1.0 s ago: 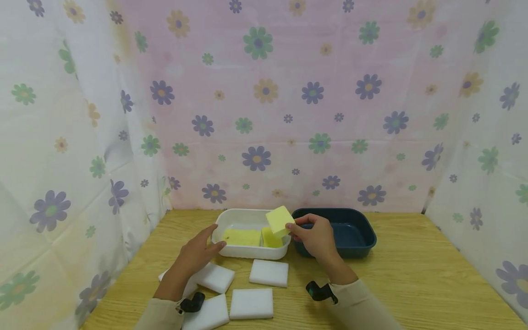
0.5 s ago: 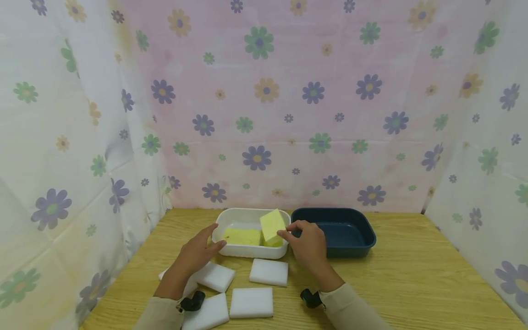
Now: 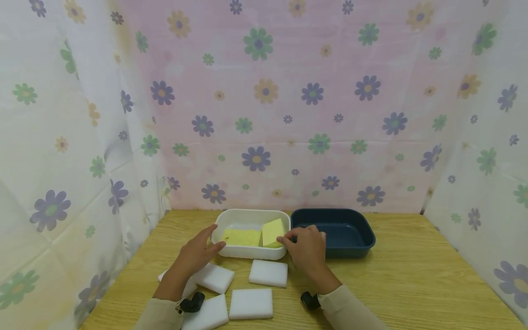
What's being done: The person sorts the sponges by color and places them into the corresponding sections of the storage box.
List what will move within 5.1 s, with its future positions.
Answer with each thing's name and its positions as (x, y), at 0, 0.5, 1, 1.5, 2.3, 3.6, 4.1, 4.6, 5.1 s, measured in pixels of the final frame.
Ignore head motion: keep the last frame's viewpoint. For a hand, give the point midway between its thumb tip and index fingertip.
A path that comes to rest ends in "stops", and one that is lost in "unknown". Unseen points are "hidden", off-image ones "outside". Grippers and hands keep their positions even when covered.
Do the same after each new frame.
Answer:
white sponge: (176, 281) (176, 281) (176, 281) (176, 281) (176, 281) (176, 281) (179, 281) (181, 278) (187, 274)
right hand: (275, 240) (276, 240) (280, 236) (307, 227) (358, 232) stops

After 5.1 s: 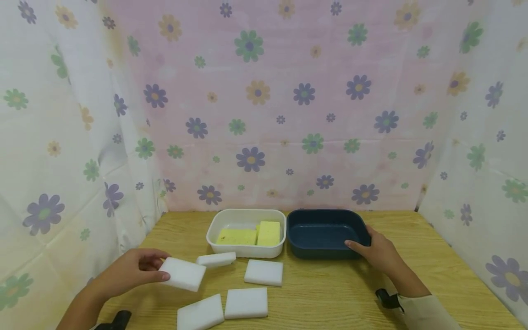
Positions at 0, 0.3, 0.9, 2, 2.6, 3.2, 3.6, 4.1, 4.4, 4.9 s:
white sponge: (182, 274) (194, 265) (210, 253) (254, 230) (272, 234) (292, 232) (303, 232) (313, 233) (311, 236) (311, 242)
left hand: (164, 264) (175, 256) (192, 246) (238, 230) (256, 232) (274, 231) (285, 231) (293, 234) stops

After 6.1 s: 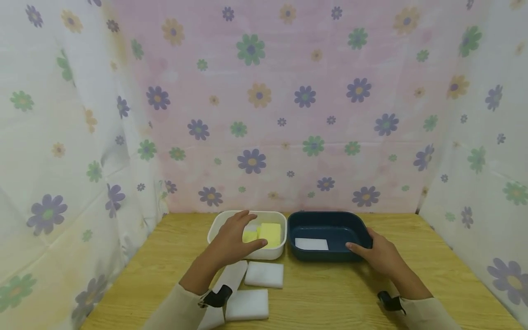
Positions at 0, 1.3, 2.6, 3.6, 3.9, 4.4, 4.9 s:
white sponge: (234, 275) (231, 278) (247, 269) (277, 241) (283, 231) (297, 222) (303, 218)
left hand: (256, 229) (223, 273) (240, 257) (259, 233) (265, 225) (277, 218) (286, 215)

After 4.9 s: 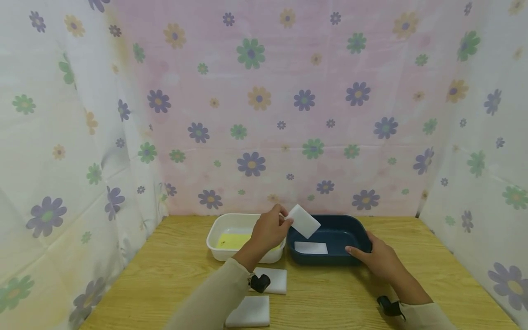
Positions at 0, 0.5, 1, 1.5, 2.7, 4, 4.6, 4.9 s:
white sponge: (303, 221) (311, 223) (312, 223) (312, 230) (310, 235) stops
left hand: (286, 218) (293, 221) (294, 222) (296, 227) (289, 226) (259, 251) (259, 269) (256, 273)

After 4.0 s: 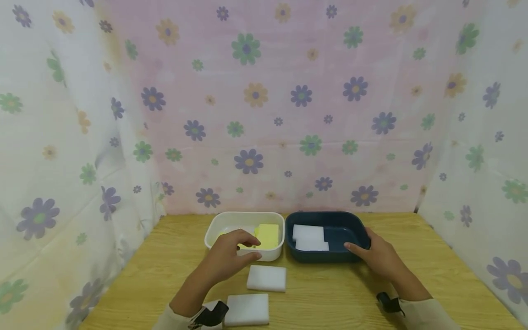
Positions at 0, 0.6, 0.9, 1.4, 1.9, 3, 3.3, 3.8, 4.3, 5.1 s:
white sponge: (267, 278) (267, 278) (267, 278) (265, 277) (265, 279) (278, 277) (282, 271) (293, 261) (303, 245) (318, 227)
left hand: (257, 250) (257, 267) (254, 272) (250, 276) (249, 279) (260, 273) (263, 269) (275, 260) (287, 248) (306, 234)

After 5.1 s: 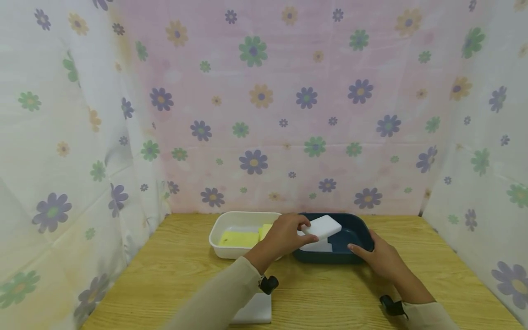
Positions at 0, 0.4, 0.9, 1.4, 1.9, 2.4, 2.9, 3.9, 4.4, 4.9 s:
white sponge: (322, 227) (330, 230) (337, 234) (341, 236) (345, 241) stops
left hand: (309, 234) (319, 234) (326, 236) (330, 239) (331, 235) (332, 229) (321, 223) (283, 235) (245, 278) (218, 301)

